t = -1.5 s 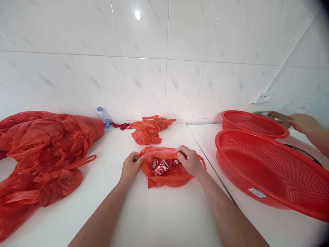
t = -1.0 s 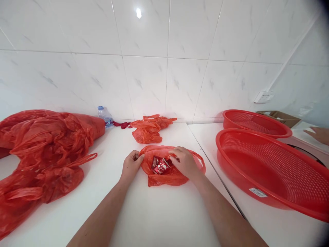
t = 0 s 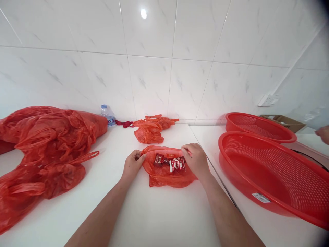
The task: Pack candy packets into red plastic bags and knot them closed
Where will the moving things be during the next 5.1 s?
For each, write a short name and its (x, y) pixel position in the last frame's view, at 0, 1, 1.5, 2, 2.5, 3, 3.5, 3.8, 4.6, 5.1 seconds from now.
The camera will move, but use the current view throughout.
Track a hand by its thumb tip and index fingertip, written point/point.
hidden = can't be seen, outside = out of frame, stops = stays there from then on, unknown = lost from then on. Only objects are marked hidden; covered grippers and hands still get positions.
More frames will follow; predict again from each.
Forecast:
red plastic bag: (169, 170) (161, 156) (159, 154) (158, 159) (164, 164) (162, 163) (160, 167) (163, 169) (162, 162) (169, 165)
red and white candy packets: (172, 163) (163, 158) hidden hidden hidden hidden hidden hidden hidden hidden
left hand: (146, 154)/(143, 158) (130, 129)/(128, 129) (123, 148)/(122, 137) (144, 152)/(146, 146) (142, 153)/(144, 147) (143, 151)/(140, 146) (124, 146)/(135, 141) (132, 142)/(132, 137) (109, 144)/(120, 133) (159, 152)/(160, 149)
right hand: (184, 150)/(182, 152) (204, 144)/(199, 137) (204, 145)/(199, 135) unknown

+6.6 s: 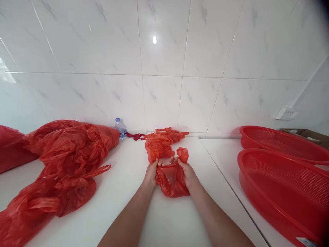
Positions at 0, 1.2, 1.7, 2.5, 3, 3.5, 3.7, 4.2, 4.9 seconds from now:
red plastic bag: (172, 178) (174, 185) (174, 185) (174, 187) (175, 188) (177, 182) (177, 174) (177, 172) (177, 179)
left hand: (159, 157)/(159, 165) (173, 168)/(170, 161) (170, 164)/(172, 163) (165, 162)/(165, 168) (172, 168)/(169, 171) (165, 165)/(165, 166) (154, 162)/(154, 164) (155, 162)/(156, 163) (163, 167)/(164, 162)
right hand: (177, 160)/(177, 159) (173, 161)/(176, 167) (173, 162)/(174, 166) (173, 171)/(173, 162) (178, 168)/(174, 163) (186, 160)/(185, 156) (193, 160)/(195, 156) (196, 157)/(196, 155) (183, 164)/(181, 166)

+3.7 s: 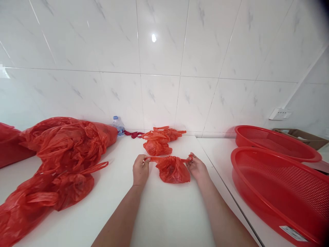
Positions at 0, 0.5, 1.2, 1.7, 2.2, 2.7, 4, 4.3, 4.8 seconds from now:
red plastic bag: (173, 170) (173, 169) (173, 175) (157, 185) (49, 228) (54, 218) (55, 206) stops
red plastic bag: (157, 148) (157, 148) (157, 148) (157, 148) (157, 148) (157, 148) (157, 148) (157, 148) (151, 158)
red plastic bag: (156, 136) (156, 136) (156, 136) (156, 136) (156, 136) (156, 136) (156, 136) (156, 136) (147, 141)
left hand: (150, 159)/(151, 160) (152, 159)/(153, 160) (159, 164)/(161, 159) (146, 176)/(150, 171) (26, 231)/(13, 211) (59, 218)/(41, 206) (75, 236)/(34, 234) (83, 239)/(77, 222) (133, 187)/(131, 171)
right hand: (188, 157)/(191, 153) (192, 155)/(192, 153) (179, 161)/(177, 163) (187, 156)/(183, 157) (184, 159)/(182, 158) (182, 160)/(181, 159) (175, 166)/(172, 167) (160, 166)/(160, 153) (158, 170)/(155, 169)

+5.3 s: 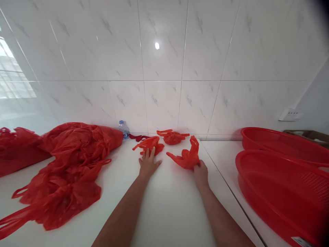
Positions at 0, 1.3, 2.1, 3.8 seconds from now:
red plastic bag: (187, 158) (174, 167) (173, 164) (173, 171)
left hand: (159, 161)/(153, 148) (160, 169)/(162, 167) (165, 168)/(169, 158) (168, 182)/(172, 183)
right hand: (194, 166)/(193, 165) (187, 170)/(187, 168) (168, 186)/(163, 184) (176, 180)/(171, 170)

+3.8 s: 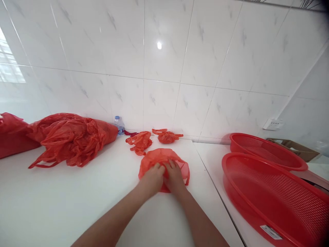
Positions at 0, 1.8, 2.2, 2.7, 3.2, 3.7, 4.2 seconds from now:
red plastic bag: (164, 167) (169, 186) (160, 182) (162, 181) (162, 179) (162, 177) (161, 176)
left hand: (159, 177)/(163, 177) (156, 190)/(162, 179) (142, 185)/(152, 172) (153, 177)/(161, 175) (158, 194)/(161, 171) (142, 172)/(147, 165) (151, 173)/(158, 169)

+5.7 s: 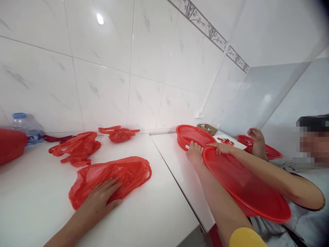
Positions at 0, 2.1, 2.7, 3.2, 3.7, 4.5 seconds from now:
red plastic bag: (111, 178) (113, 185) (117, 182) (121, 180) (116, 182) (124, 167)
red plastic colander basket: (194, 137) (178, 147) stops
handful of red candy packets: hidden (171, 144) (173, 146) (160, 135) (117, 179) (127, 181)
right hand: (191, 150)/(193, 142) (175, 141)/(175, 135) (175, 147)/(172, 146) (158, 141)/(154, 136) (135, 177)/(123, 168) (160, 129)/(161, 134)

